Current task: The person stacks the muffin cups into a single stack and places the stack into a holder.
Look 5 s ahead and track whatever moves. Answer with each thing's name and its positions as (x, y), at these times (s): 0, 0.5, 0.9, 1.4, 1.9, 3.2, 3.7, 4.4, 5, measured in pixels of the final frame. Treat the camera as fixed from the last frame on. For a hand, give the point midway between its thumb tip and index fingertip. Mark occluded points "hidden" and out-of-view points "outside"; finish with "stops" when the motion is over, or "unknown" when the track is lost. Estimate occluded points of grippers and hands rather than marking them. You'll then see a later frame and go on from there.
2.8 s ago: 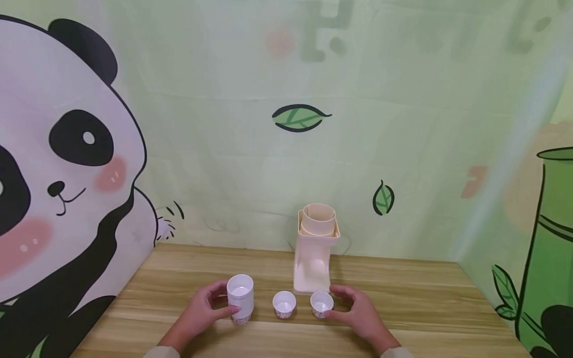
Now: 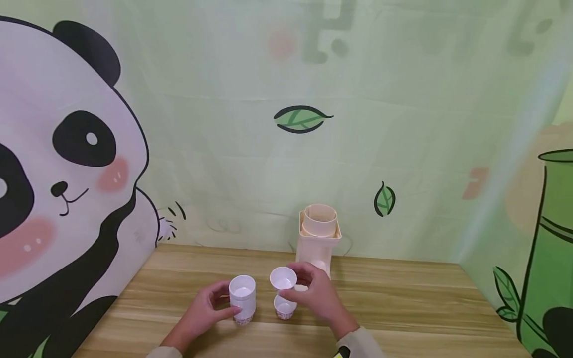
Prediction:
white muffin cup: (284, 280) (269, 276) (257, 274) (246, 276) (242, 281) stops
white muffin cup: (285, 307) (285, 307) (285, 307) (285, 307) (285, 307) (285, 307) (285, 307) (285, 307) (292, 295)
right hand: (280, 271) (266, 267) (255, 265) (244, 268) (241, 272) (242, 277) (242, 274) (277, 273) (281, 290)

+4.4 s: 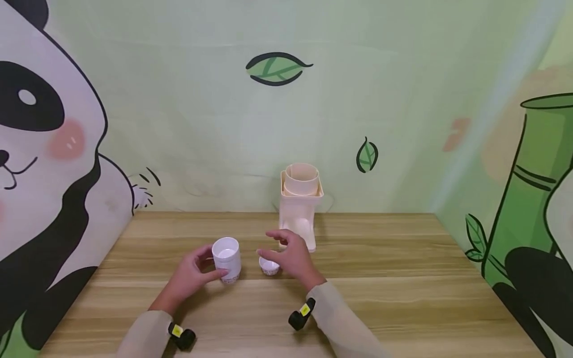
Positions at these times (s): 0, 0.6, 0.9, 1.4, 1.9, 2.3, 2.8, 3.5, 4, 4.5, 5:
white muffin cup: (269, 266) (270, 264) (271, 263) (270, 265) (271, 266) (274, 262) (271, 262) (265, 258) (254, 254) (243, 248) (237, 243)
right hand: (261, 238) (266, 253) (267, 255) (267, 256) (268, 256) (271, 252) (270, 251) (265, 245) (255, 241) (244, 235) (238, 232)

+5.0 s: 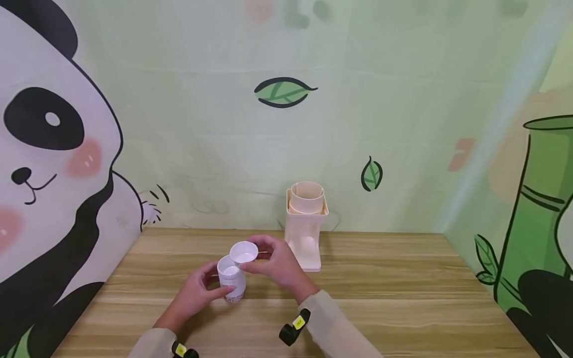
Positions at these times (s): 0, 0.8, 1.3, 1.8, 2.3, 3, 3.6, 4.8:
white muffin cup: (244, 255) (231, 259) (230, 264) (231, 266) (231, 266) (231, 267) hidden hidden
right hand: (243, 248) (231, 250) (230, 255) (229, 256) (230, 257) (232, 259) (234, 261) (240, 267)

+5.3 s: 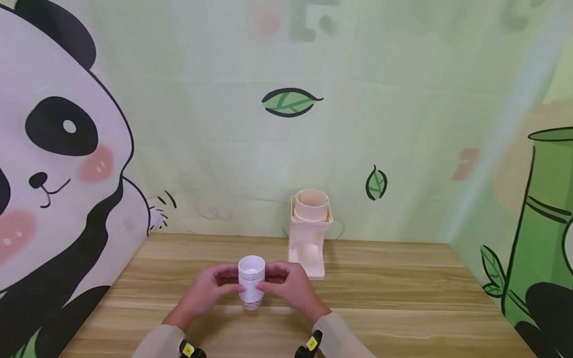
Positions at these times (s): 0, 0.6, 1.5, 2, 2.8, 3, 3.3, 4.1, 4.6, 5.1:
stack of white muffin cups: (252, 282) (266, 274) (300, 233) (312, 206) (316, 183) (316, 181) (317, 182) (314, 187) (313, 191) (312, 192)
left hand: (246, 271) (260, 263) (290, 225) (301, 201) (306, 178) (306, 176) (307, 175) (304, 185) (303, 189) (302, 191)
right hand: (256, 269) (270, 263) (302, 225) (314, 199) (320, 175) (319, 174) (319, 174) (316, 184) (314, 189) (313, 191)

